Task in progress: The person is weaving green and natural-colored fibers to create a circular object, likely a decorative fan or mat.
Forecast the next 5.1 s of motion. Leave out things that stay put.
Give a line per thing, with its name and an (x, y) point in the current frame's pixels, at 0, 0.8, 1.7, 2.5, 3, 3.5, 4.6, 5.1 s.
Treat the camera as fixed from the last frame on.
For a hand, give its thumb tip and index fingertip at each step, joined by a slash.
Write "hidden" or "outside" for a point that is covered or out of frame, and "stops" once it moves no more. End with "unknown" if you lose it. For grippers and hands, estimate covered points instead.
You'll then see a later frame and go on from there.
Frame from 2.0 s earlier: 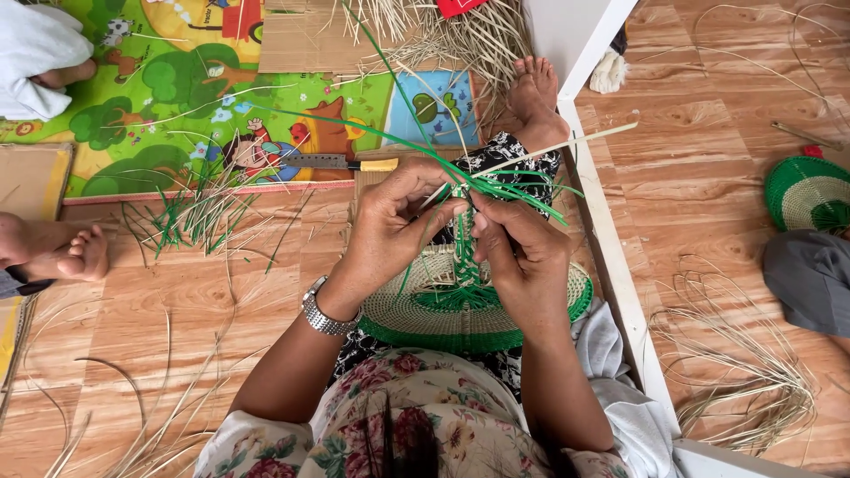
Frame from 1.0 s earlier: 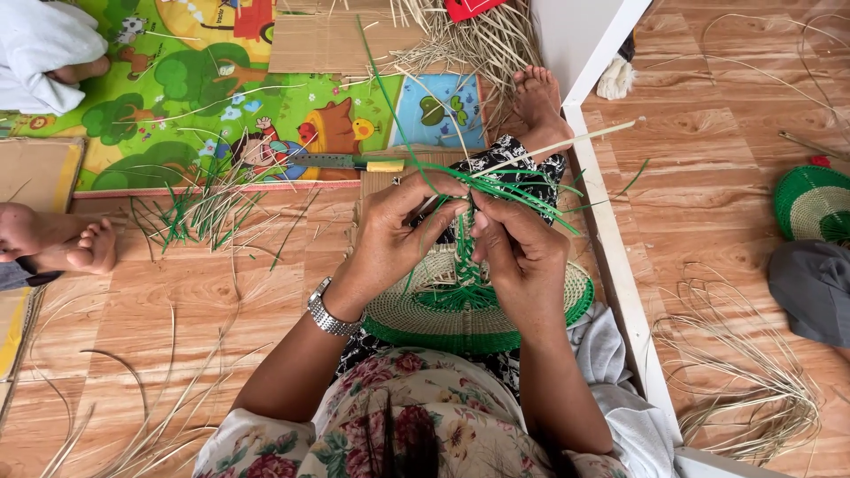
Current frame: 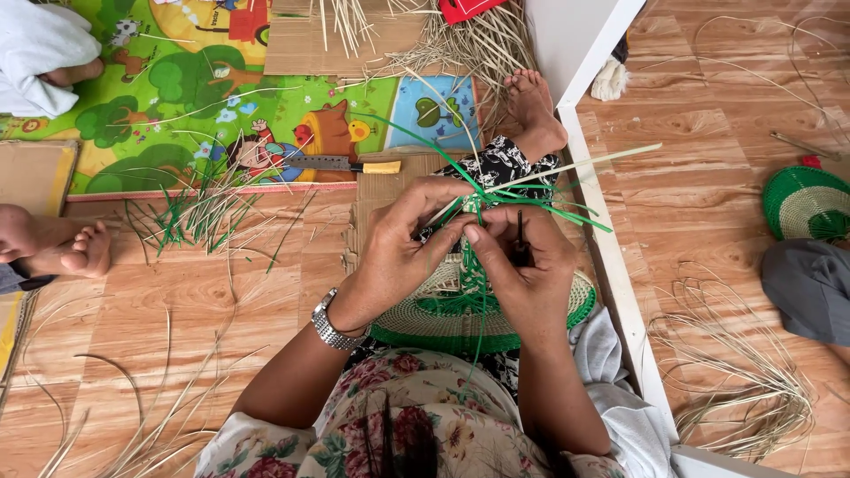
black-handled weaving awl: (521, 242) (517, 285) hidden (576, 232) (536, 275) (510, 269) hidden hidden
left hand: (467, 217)/(470, 181) (466, 215)/(469, 190) (468, 225)/(470, 192) (472, 227)/(476, 200) (473, 218)/(471, 198) (465, 205)/(473, 202) (455, 214)/(461, 207) (447, 212)/(457, 200)
right hand: (473, 228)/(485, 218) (484, 255)/(480, 251) (493, 356)/(484, 350) (521, 214)/(533, 205) (488, 287)/(494, 275) (491, 263)/(479, 251) (481, 238)/(477, 221) (488, 246)/(465, 220)

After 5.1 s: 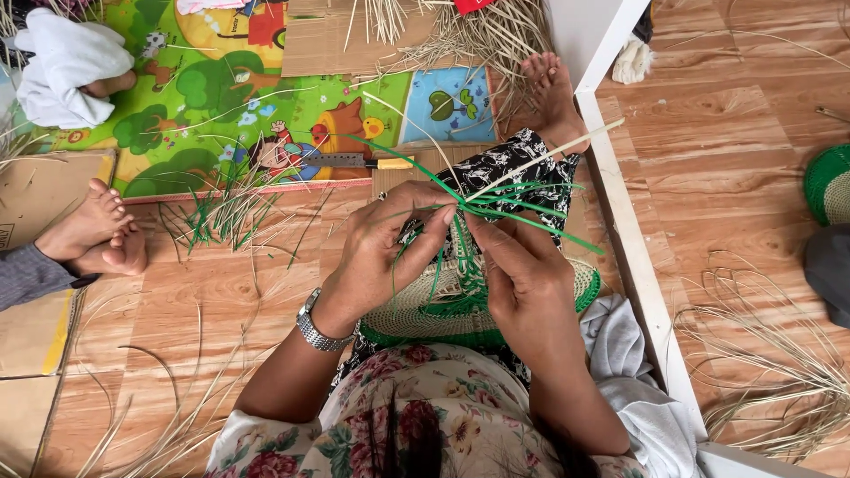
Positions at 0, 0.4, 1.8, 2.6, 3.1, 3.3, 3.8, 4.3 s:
green and natural woven fan: (467, 293) (461, 293) (456, 290) (455, 291) (450, 293) stops
left hand: (445, 210)/(455, 197) (440, 211)/(446, 202) (430, 206)/(433, 195) (421, 201)/(426, 194) (417, 201)/(419, 194) (415, 201)/(417, 195) (407, 195)/(411, 192) (410, 195)/(411, 190)
right hand: (490, 243)/(464, 217) (472, 238)/(457, 217) (475, 233)/(444, 203) (451, 221)/(440, 207) (452, 222)/(440, 208) (449, 222)/(438, 209) stops

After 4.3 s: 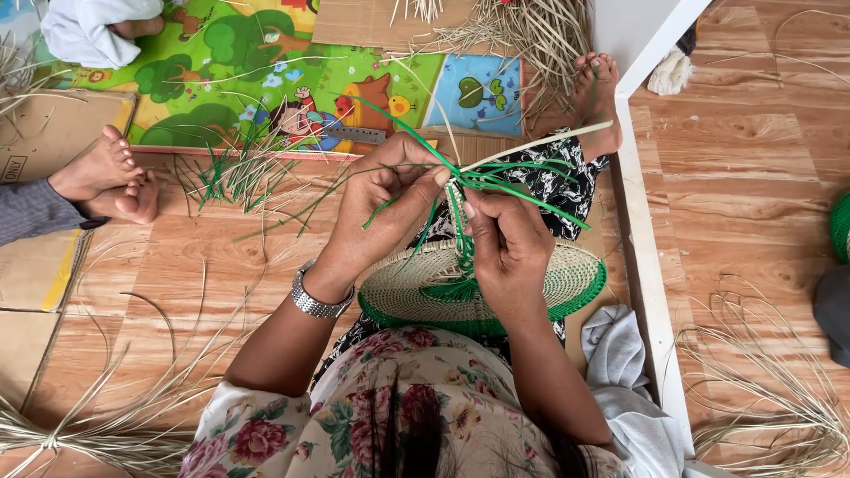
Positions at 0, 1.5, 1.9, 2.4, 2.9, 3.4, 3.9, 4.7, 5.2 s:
left hand: (442, 175)/(443, 170) (450, 187)/(456, 173) (359, 358)/(431, 242) (367, 207)/(461, 205) (409, 227)/(423, 222) (420, 338)/(440, 330) (436, 184)/(436, 176) (427, 191)/(428, 183) (431, 190)/(432, 181)

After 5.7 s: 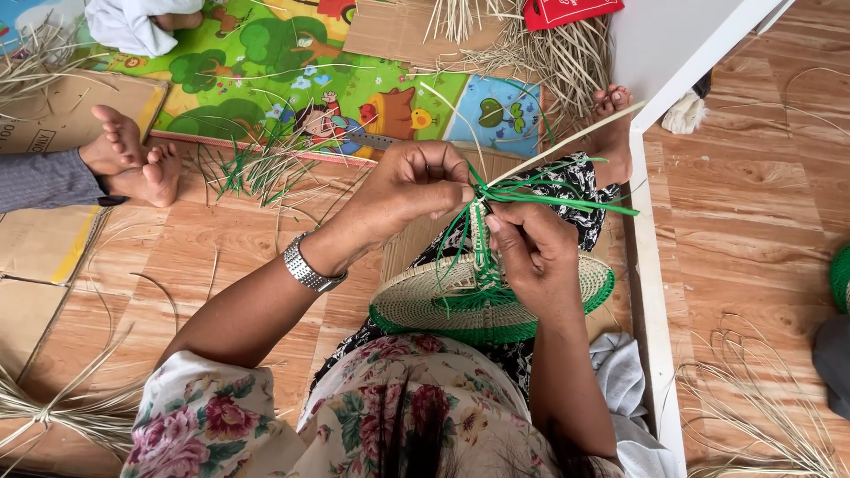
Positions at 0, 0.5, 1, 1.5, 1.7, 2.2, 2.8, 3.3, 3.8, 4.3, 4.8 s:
left hand: (461, 199)/(465, 190) (467, 201)/(464, 188) (460, 200)/(464, 186) (464, 197)/(471, 188) (462, 206)/(474, 186) (440, 172)/(388, 123) (480, 195)/(467, 181) (496, 219)/(478, 185) (482, 195)/(450, 153) (483, 185)/(477, 159) (469, 183)/(479, 174)
right hand: (494, 217)/(486, 214) (495, 213)/(484, 215) (487, 218)/(479, 215) (496, 220)/(483, 208) (495, 228)/(489, 205) (499, 237)/(489, 203) (502, 224)/(506, 213) (498, 219)/(503, 222) (494, 275)/(488, 275) (490, 291)/(487, 287) (475, 305)/(487, 290)

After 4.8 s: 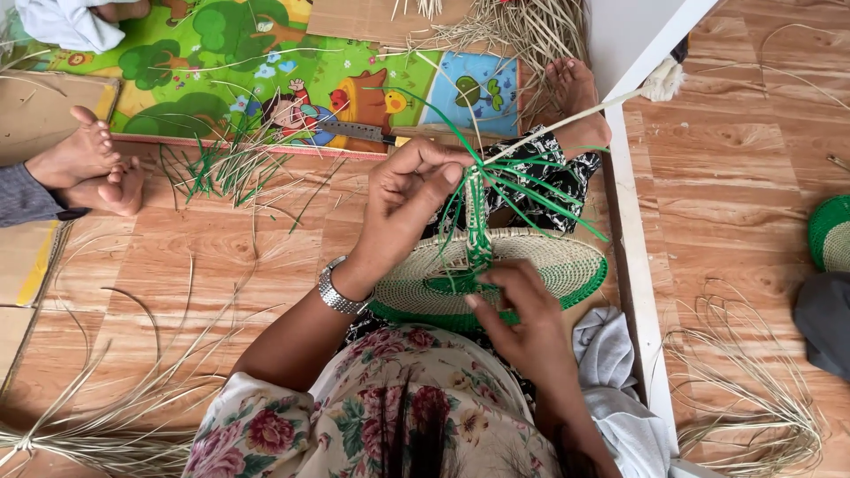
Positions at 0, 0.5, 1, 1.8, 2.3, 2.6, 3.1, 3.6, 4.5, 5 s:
black-handled weaving awl: hidden hidden hidden (529, 274) (532, 273) (526, 297) (548, 302) (573, 309) hidden hidden
left hand: (454, 170)/(464, 160) (475, 208)/(477, 191) (479, 223)/(484, 206) (477, 214)/(482, 196) (471, 218)/(475, 202) (471, 218)/(468, 203) (487, 225)/(475, 195) (490, 238)/(485, 224) (467, 213)/(472, 203) (488, 225)/(474, 199)
right hand: (467, 295)/(478, 279) (485, 229)/(494, 224) (496, 241)/(499, 227) (492, 267)/(488, 236) (499, 273)/(484, 236) (491, 283)/(484, 245) (491, 290)/(482, 259) (524, 283)/(553, 268) (494, 240)/(485, 238) (492, 234)/(484, 231)

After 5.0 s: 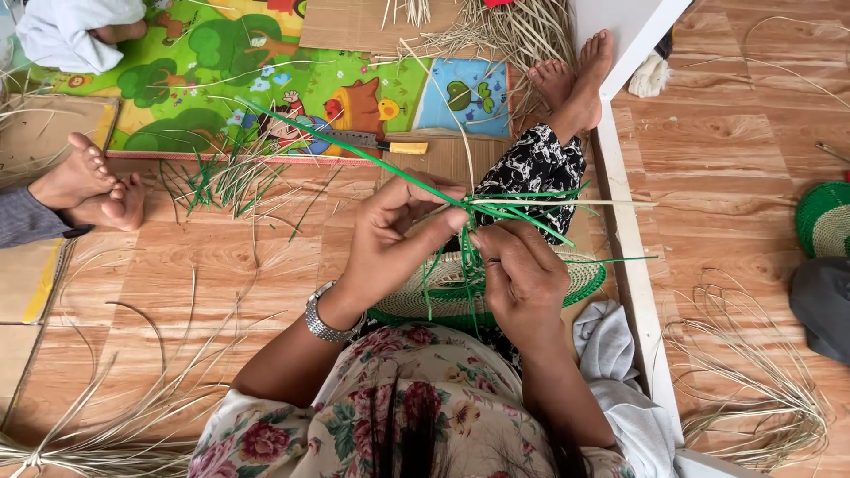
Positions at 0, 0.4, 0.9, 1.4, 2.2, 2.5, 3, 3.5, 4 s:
green and natural woven fan: (470, 283) (466, 283) (462, 284) (465, 287) (463, 289) (456, 291) (451, 294) (446, 296) (442, 298)
black-handled weaving awl: hidden hidden hidden (516, 248) (636, 273) (652, 292) (664, 279) (658, 269) (648, 275)
left hand: (473, 225)/(458, 201) (449, 215)/(449, 200) (444, 203)/(441, 190) (451, 219)/(446, 207) (443, 228)/(447, 225) (442, 229)/(446, 229) (442, 229)/(442, 231) (438, 235)/(433, 230) (437, 233)/(431, 231)
right hand: (477, 234)/(470, 231) (475, 237)/(470, 236) (467, 232)/(467, 232) (475, 224)/(480, 221) (507, 249)/(483, 217) (512, 243)/(495, 224) (510, 242)/(491, 218) (500, 243)/(485, 217) (494, 245)/(480, 216)

